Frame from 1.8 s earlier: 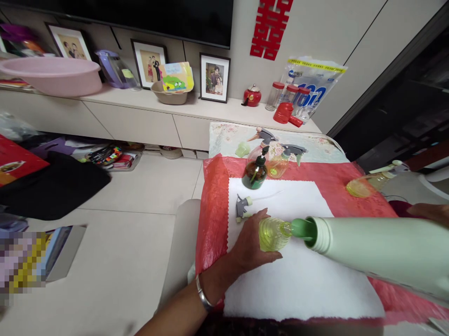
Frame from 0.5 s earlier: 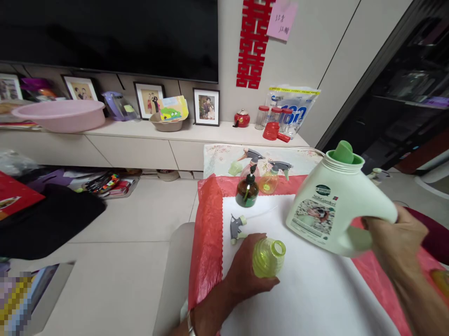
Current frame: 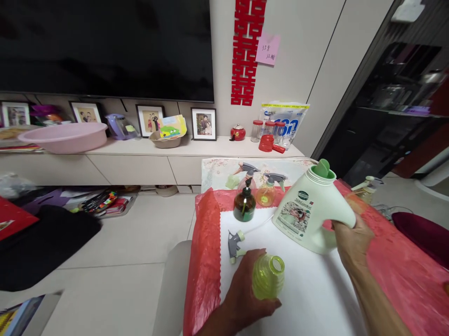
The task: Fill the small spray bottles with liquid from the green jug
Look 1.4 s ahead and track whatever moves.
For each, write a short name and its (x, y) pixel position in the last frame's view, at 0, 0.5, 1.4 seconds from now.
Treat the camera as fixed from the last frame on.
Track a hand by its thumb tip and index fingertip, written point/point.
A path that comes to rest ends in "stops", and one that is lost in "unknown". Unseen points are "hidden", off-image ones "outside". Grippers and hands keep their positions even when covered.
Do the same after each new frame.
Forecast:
grey trigger spray head: (235, 244) (235, 244) (239, 219)
right hand: (332, 217)/(335, 213) (319, 242)/(319, 232) (252, 224)/(257, 223)

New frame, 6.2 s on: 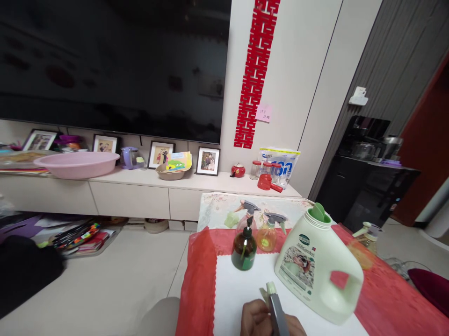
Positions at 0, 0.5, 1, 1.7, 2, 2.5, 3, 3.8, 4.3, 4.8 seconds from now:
ribbed yellow spray bottle: hidden hidden outside outside outside outside outside outside outside (308, 335)
grey trigger spray head: hidden hidden hidden (291, 333) (292, 331) (292, 333) (289, 333) (311, 330) (328, 308) (358, 289)

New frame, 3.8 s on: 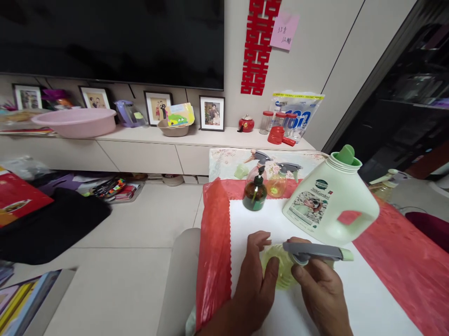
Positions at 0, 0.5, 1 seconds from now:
ribbed yellow spray bottle: (280, 266) (294, 261) (316, 257)
grey trigger spray head: (316, 252) (339, 239) (385, 226)
left hand: (272, 260)/(269, 238) (281, 290)/(274, 240) (300, 261)/(310, 245)
right hand: (292, 266)/(292, 246) (319, 252)/(315, 236) (354, 247)/(337, 221)

